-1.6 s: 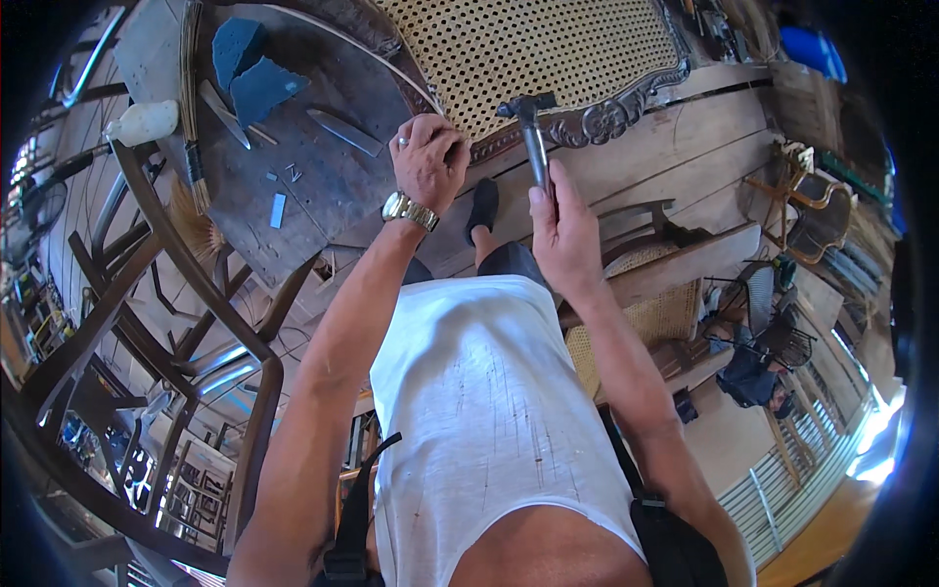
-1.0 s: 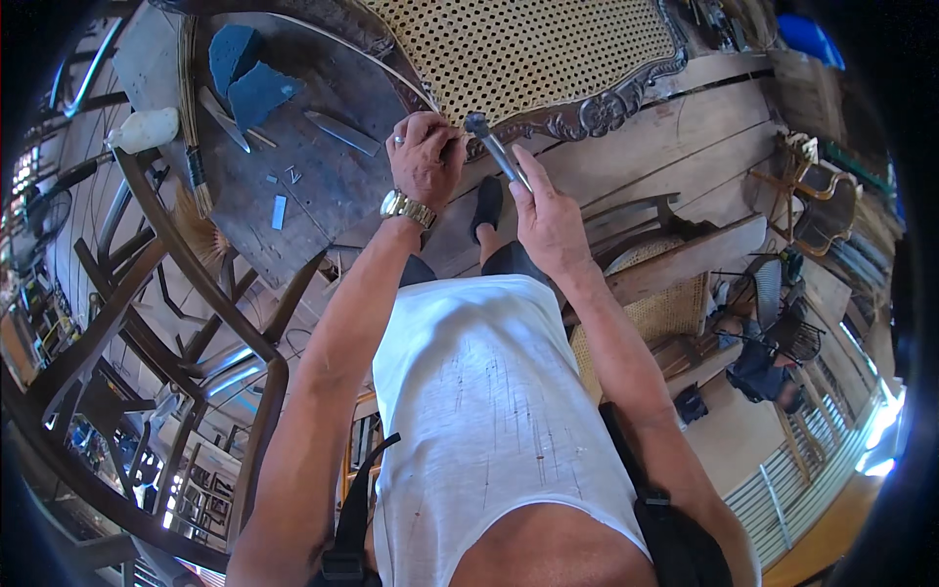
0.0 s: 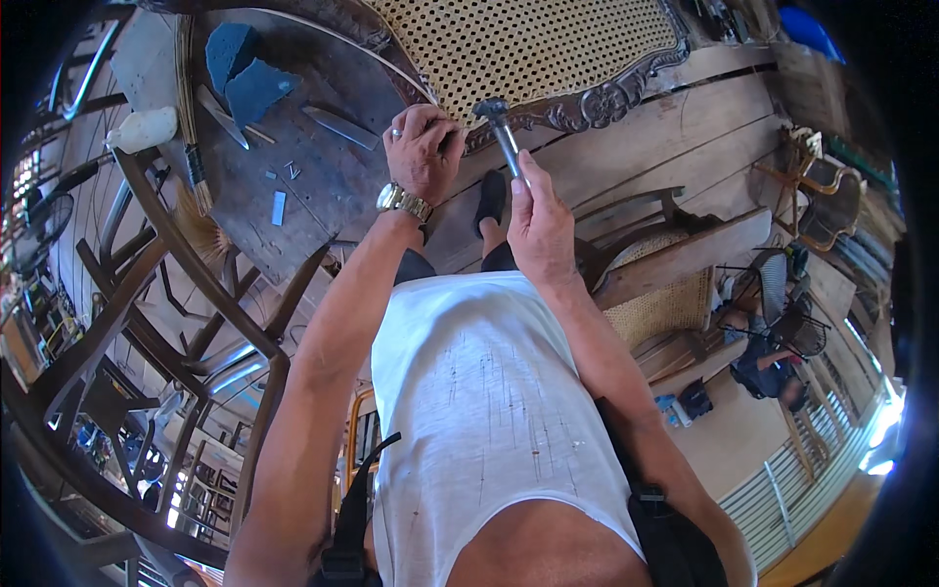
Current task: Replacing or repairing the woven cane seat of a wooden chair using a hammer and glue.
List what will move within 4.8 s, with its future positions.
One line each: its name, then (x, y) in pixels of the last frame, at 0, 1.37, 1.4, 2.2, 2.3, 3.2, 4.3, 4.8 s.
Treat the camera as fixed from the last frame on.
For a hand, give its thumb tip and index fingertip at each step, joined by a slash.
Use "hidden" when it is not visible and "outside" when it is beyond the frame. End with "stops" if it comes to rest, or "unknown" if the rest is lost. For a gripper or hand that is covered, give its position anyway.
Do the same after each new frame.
small metal hammer: (508, 147) (491, 156) (492, 154) (496, 153) (504, 145) (556, 216) (546, 263) (530, 177)
long thin cane strip: (343, 37) (344, 41) (345, 39) (345, 40) (342, 39) (342, 40) (318, 28) (358, 38)
left hand: (462, 137)/(455, 127) (470, 147)/(453, 104) (470, 146)/(454, 103) (468, 147)/(453, 105) (470, 146)/(453, 103) (438, 120)/(430, 96) (407, 67)/(391, 68) (454, 123)/(402, 112)
right hand: (514, 185)/(522, 155) (505, 187)/(512, 156) (504, 186)/(510, 156) (507, 182)/(511, 150) (508, 182)/(516, 148) (559, 239)/(566, 219) (544, 286)/(552, 270) (536, 205)/(546, 180)

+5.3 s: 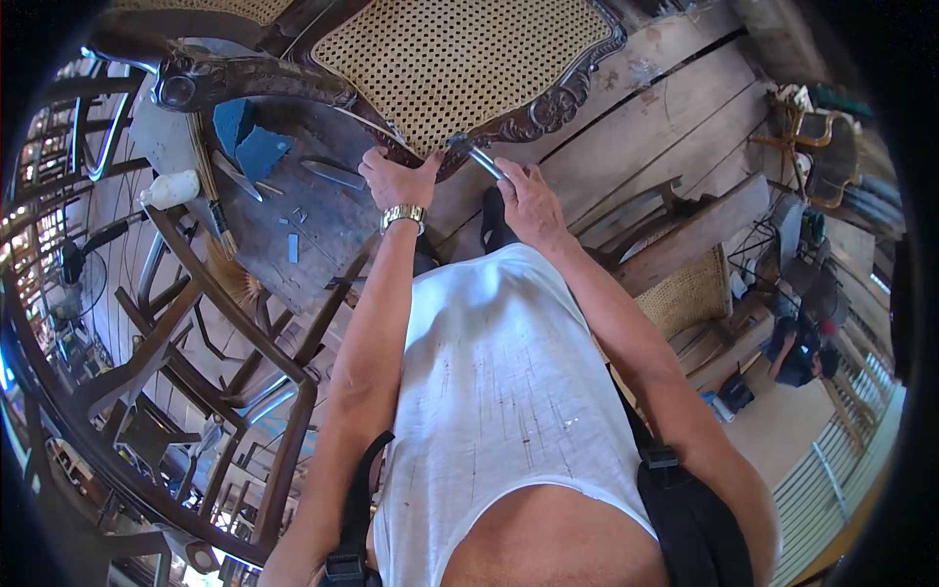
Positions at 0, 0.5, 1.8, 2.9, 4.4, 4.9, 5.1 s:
small metal hammer: (487, 164) (489, 156) (536, 185) (611, 16) hidden hidden hidden
long thin cane strip: (320, 103) (320, 103) (337, 112) (269, 122) (361, 122) (324, 95) (324, 97)
green and yellow handled cutting pliers: hidden hidden hidden outside hidden (467, 59) (446, 74)
left hand: (435, 156)/(381, 152) (442, 153)/(388, 149) (369, 121)/(354, 122) (370, 257)/(371, 261) (364, 126)/(353, 124) (367, 115)/(360, 115) (369, 112)/(361, 113)
right hand: (501, 182)/(500, 161) (501, 173)/(499, 153) (546, 199)/(546, 181) (606, 16)/(603, 5) unknown

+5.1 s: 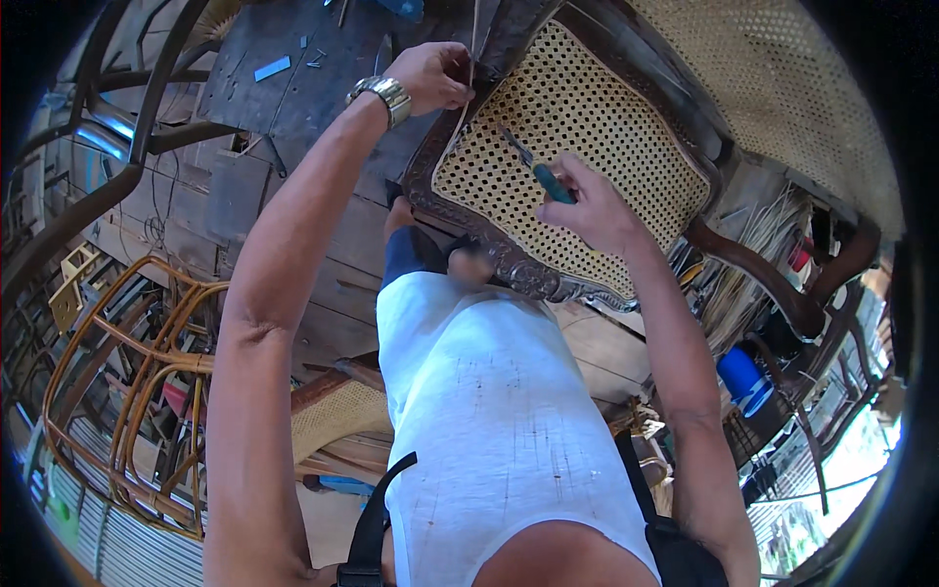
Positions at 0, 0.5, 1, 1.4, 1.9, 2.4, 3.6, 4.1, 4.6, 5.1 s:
long thin cane strip: (475, 29) (473, 35) (473, 30) (480, 26) (483, 22) (484, 22) (482, 24) (478, 21) (303, 18) (272, 43)
green and yellow handled cutting pliers: (544, 176) (526, 160) (518, 146) (523, 156) (520, 148) (519, 151) (520, 152) (521, 170) (663, 326) (675, 311)
left hand: (473, 93)/(469, 83) (479, 102)/(479, 88) (479, 100)/(477, 85) (479, 99)/(482, 81) (480, 99)/(482, 83) (483, 100)/(484, 81) (482, 99)/(482, 82) (482, 98)/(481, 82) (361, 68)/(331, 61) (453, 130)/(424, 114)
right hand: (540, 214)/(546, 182) (524, 194)/(532, 173) (518, 174)/(531, 164) (514, 183)/(526, 168) (516, 176)/(527, 161) (513, 181)/(525, 164) (516, 182)/(526, 163) (517, 196)/(529, 180) (650, 323)/(663, 311) (666, 307)/(675, 305)

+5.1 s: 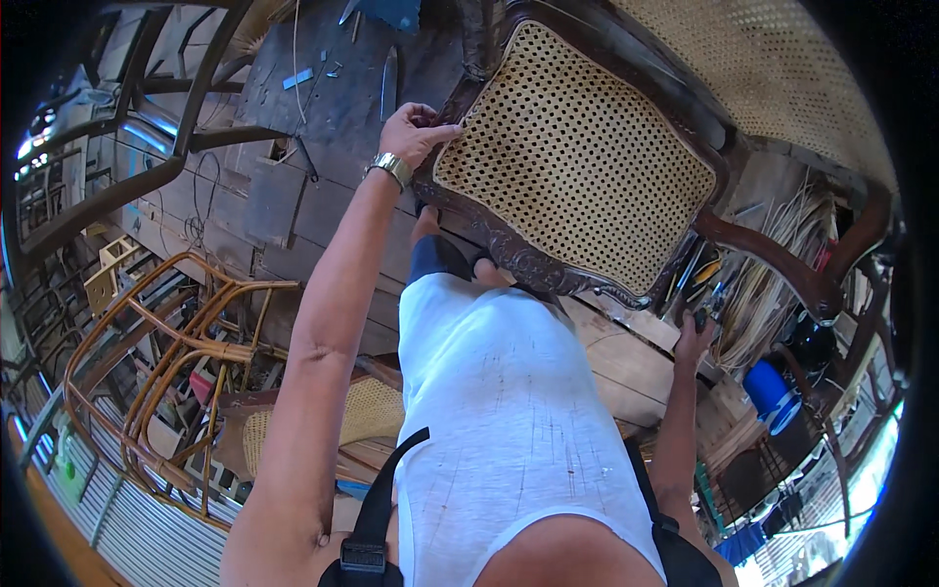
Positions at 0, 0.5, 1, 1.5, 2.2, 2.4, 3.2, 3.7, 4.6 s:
small metal hammer: (685, 276) (685, 276) (685, 276) (698, 256) (541, 174) (492, 148) (482, 134) (506, 148) (470, 163)
green and yellow handled cutting pliers: (697, 318) (698, 282) (705, 258) hidden hidden hidden hidden hidden hidden
left hand: (460, 130)/(436, 118) (431, 127)/(409, 112) (414, 114)/(395, 101) (451, 122)/(426, 106) (466, 124)/(440, 113) (472, 124)/(444, 114) (472, 127)/(446, 115) (447, 140)/(436, 127) (455, 143)/(438, 128)
right hand: (687, 313)/(697, 312) (685, 277)/(715, 281) (695, 256)/(720, 264) (688, 255)/(695, 255) (562, 195)/(564, 170) (528, 157)/(523, 130) (519, 153)/(510, 132) (529, 154)/(530, 140) (500, 172)/(488, 142)

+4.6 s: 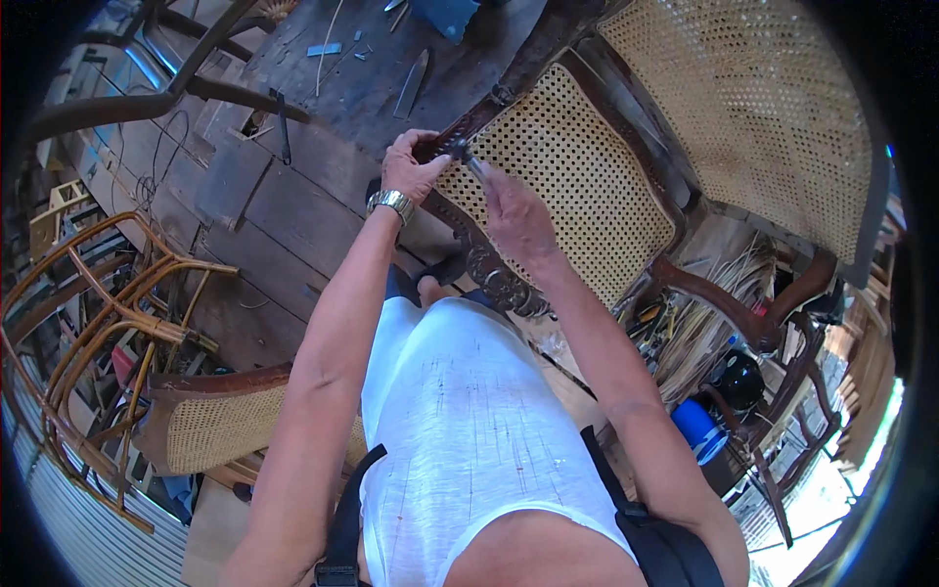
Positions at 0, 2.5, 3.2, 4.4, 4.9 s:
small metal hammer: (478, 173) (442, 88) (425, 78) stops
white plastic glue bottle: hidden outside (390, 103) (546, 176) (537, 170)
left hand: (449, 154)/(434, 135) outside (397, 118)/(396, 80) (465, 147)/(458, 126) (464, 149)/(460, 125)
right hand: (489, 189)/(487, 159) (390, 117)/(436, 101) (405, 199)/(392, 163) (538, 162)/(571, 178) (527, 159)/(564, 174)

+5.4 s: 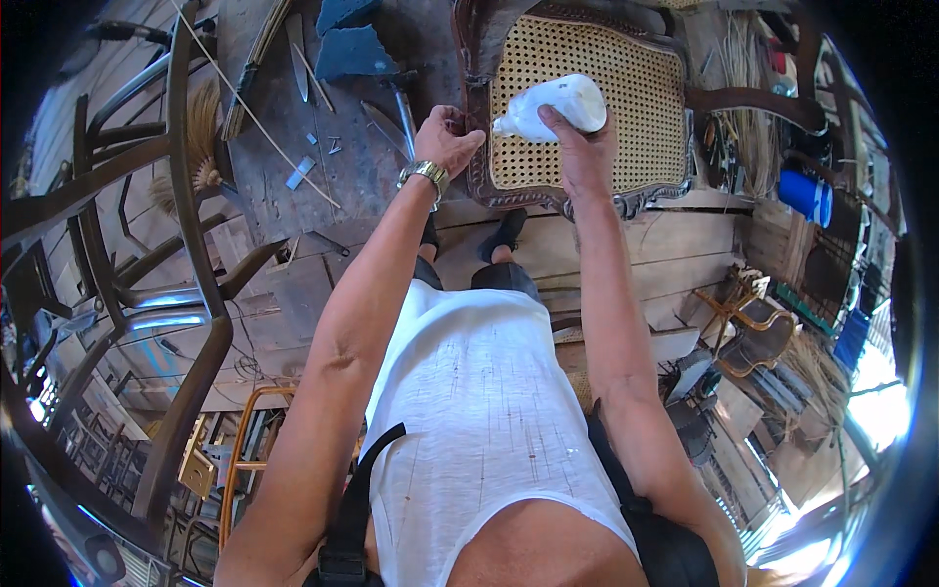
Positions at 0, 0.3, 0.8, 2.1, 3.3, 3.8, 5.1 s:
white plastic glue bottle: (556, 110) (554, 109) (551, 116) (552, 105) (251, 131) (224, 20) (225, 24)
left hand: (480, 134)/(456, 120) (481, 134)/(456, 120) (489, 139)/(457, 121) (490, 144)/(461, 123) (301, 117)/(243, 118) (253, 18)/(199, 25) (257, 203)/(210, 210)
right hand: (542, 109)/(573, 96) (541, 110)/(571, 96) (533, 125)/(552, 97) (536, 109)/(559, 87) (494, 223)/(472, 235) (516, 174)/(522, 146) (511, 160)/(495, 137)

